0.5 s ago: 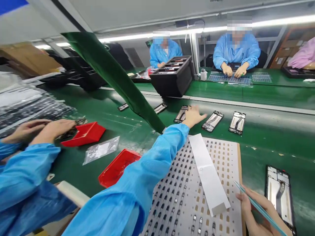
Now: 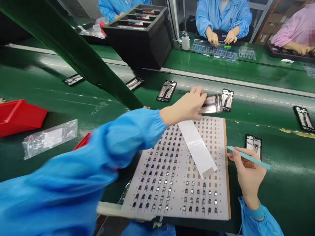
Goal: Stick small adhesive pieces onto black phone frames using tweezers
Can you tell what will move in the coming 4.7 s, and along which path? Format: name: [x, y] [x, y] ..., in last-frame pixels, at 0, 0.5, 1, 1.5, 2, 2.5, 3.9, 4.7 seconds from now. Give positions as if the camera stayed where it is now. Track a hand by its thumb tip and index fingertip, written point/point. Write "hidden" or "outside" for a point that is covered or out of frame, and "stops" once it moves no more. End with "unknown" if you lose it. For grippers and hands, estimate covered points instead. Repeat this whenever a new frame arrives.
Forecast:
teal tweezers: [249, 157] [216, 120] [216, 121] [204, 141] [200, 142] [200, 134] [234, 165] [228, 149]
black phone frame: [209, 104] [183, 156] [183, 157] [178, 156] stops
left hand: [197, 115]/[203, 102] [174, 163]/[198, 164] [161, 148]/[173, 135] [172, 144]/[176, 144] [152, 153]/[156, 156] [108, 149]/[114, 143] [207, 185]/[214, 174] [188, 168]/[197, 163]
right hand: [235, 151]/[235, 150] [203, 118]/[207, 121] [203, 119]/[207, 121] [190, 143]/[194, 144] [185, 139]/[189, 139] [187, 133]/[192, 134] [222, 167]/[222, 165] [211, 149]/[214, 148]

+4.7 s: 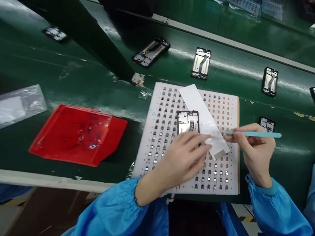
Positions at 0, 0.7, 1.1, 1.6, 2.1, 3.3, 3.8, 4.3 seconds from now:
teal tweezers: [253, 134] [212, 112] [212, 112] [212, 116] [210, 118] [253, 145] hidden hidden
black phone frame: [188, 133] [188, 138] [188, 139] [188, 139] [188, 139] [187, 133] [142, 28] [135, 12]
left hand: [201, 151]/[211, 146] [180, 118]/[188, 113] [181, 119]/[190, 113] [180, 119]/[190, 113] [180, 119]/[191, 112] [195, 127]/[183, 100] [162, 39]/[151, 28] [171, 35]/[164, 26]
right hand: [231, 132]/[233, 131] [197, 110]/[201, 112] [197, 111]/[200, 112] [197, 115]/[198, 115] [197, 117]/[196, 116] [235, 141]/[236, 136] unknown

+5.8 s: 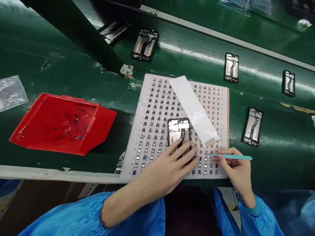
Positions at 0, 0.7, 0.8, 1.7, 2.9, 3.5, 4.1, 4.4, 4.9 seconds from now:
teal tweezers: [232, 157] [230, 163] [227, 163] [203, 120] [229, 123] [237, 136] [240, 133] [206, 122] [203, 121]
left hand: [185, 170]/[199, 158] [196, 160]/[201, 162] [192, 159]/[195, 162] [4, 121]/[4, 102] [169, 129]/[182, 120] [206, 155]/[214, 144] [202, 153]/[213, 145] [168, 129]/[178, 120] [169, 128]/[179, 119]
right hand: [218, 156]/[218, 155] [215, 163]/[215, 163] [211, 163]/[212, 163] [187, 121]/[189, 120] [213, 123]/[214, 121] [223, 138]/[224, 137] [224, 133]/[225, 133] [192, 121]/[194, 122] [188, 120]/[190, 120]

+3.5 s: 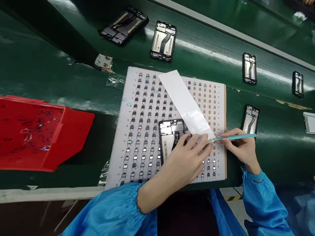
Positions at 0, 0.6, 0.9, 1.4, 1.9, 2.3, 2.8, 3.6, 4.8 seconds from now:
teal tweezers: [235, 137] [239, 135] [204, 124] [199, 123] [200, 124] [199, 127] [196, 130] [232, 138] [248, 142]
black phone frame: [172, 144] [172, 144] [174, 151] [173, 150] [172, 150] [171, 150] [168, 150] [175, 152] outside
left hand: [203, 157]/[211, 146] [199, 157]/[210, 148] [160, 133]/[171, 123] [161, 131]/[172, 121] [162, 131]/[173, 122] [161, 131]/[174, 122] [161, 129]/[175, 121] [185, 146]/[166, 124] [163, 34]/[152, 20]
right hand: [221, 140]/[221, 138] [223, 136]/[224, 135] [187, 124]/[189, 124] [183, 122]/[185, 122] [183, 124]/[186, 124] [183, 127]/[182, 126] [182, 129]/[178, 127] [214, 135]/[214, 130] [231, 134]/[229, 131]

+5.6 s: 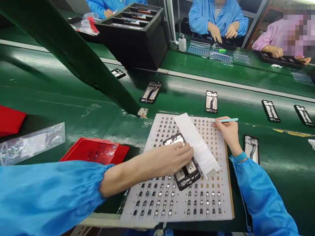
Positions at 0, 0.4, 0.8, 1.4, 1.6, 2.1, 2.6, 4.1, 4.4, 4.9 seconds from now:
teal tweezers: [225, 121] [224, 121] [225, 121] [224, 121] [225, 121] [218, 143] [217, 149] [195, 147] [193, 148] [217, 154]
black phone frame: [182, 161] [179, 165] [178, 165] [178, 165] [177, 165] [173, 169] [173, 169] [174, 165] [177, 166] [178, 164]
left hand: [177, 156]/[191, 157] [175, 167]/[192, 168] [169, 165]/[186, 155] [170, 165]/[184, 160] [174, 160]/[185, 157] [188, 143]/[192, 145] [185, 145]/[187, 150] [164, 155]/[171, 146] [172, 153]/[178, 142] [173, 148]/[180, 142]
right hand: [214, 118]/[216, 121] [213, 119]/[215, 121] [214, 118]/[216, 121] [213, 118]/[216, 121] [214, 118]/[216, 121] [207, 142]/[208, 144] [204, 146]/[205, 148] [184, 145]/[182, 144] [183, 146]/[180, 145] [204, 152]/[205, 148]

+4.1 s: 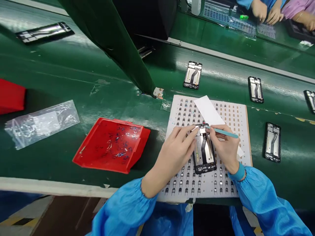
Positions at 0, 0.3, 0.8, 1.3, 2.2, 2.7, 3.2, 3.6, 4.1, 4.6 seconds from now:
teal tweezers: [223, 132] [221, 133] [252, 141] [272, 152] [260, 149] [261, 150] [263, 153] [263, 143] [224, 125] [223, 125]
left hand: [191, 139]/[199, 130] [197, 137]/[202, 126] [198, 132]/[203, 127] [187, 115]/[192, 114] [234, 169]/[239, 158] [235, 172]/[239, 163] [238, 174]/[239, 159] [225, 166]/[231, 158] [192, 129]/[201, 124] [192, 130]/[205, 124]
right hand: [211, 130]/[209, 129] [210, 131]/[207, 130] [235, 138]/[236, 134] [254, 149]/[256, 145] [247, 152]/[246, 151] [247, 154]/[248, 152] [248, 155]/[248, 154] [240, 142]/[242, 141] [211, 125]/[212, 125] [210, 125]/[212, 125]

